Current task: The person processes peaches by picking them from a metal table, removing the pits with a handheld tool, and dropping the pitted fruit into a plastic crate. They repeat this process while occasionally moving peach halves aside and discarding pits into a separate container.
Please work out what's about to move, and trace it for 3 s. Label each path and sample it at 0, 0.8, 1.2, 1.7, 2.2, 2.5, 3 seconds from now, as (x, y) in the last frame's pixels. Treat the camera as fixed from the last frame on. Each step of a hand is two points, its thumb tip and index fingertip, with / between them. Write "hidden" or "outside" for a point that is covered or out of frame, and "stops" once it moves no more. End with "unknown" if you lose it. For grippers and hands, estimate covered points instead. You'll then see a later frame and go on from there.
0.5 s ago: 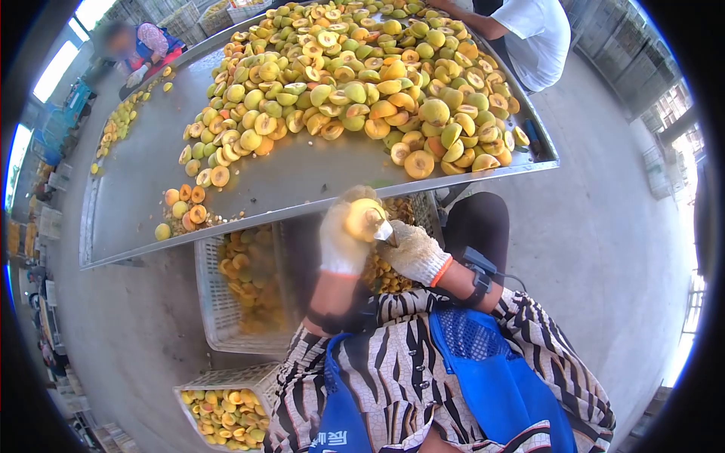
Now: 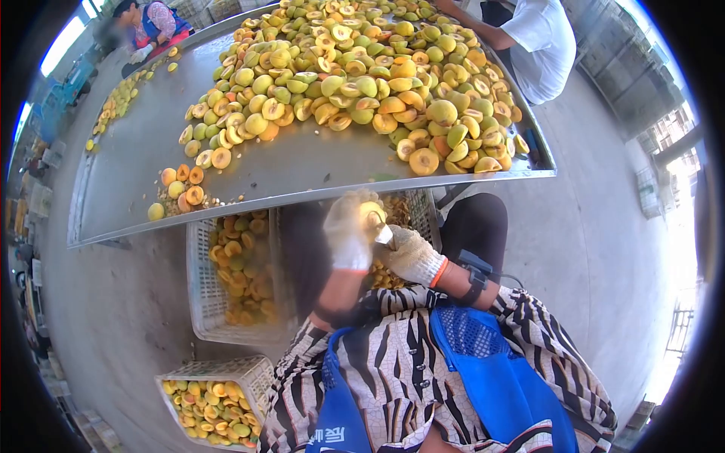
metal pitting tool: (383, 233) (380, 238) (387, 239) (406, 239) (407, 220) (421, 215) (411, 216)
yellow peach half: (407, 149) (407, 149) (407, 149) (407, 149) (407, 149) (408, 145) (377, 189)
left hand: (353, 195)/(364, 193) (357, 193)/(373, 193) (376, 193)/(390, 201) (377, 189)/(383, 194) (324, 172)/(310, 160) (415, 147)/(399, 129) (368, 170)/(382, 168)
right hand: (373, 250)/(379, 241) (373, 262)/(375, 267) (385, 259)/(388, 268) (402, 244)/(405, 259) (405, 239)/(404, 241) (418, 233)/(411, 240) (399, 230)/(401, 230)

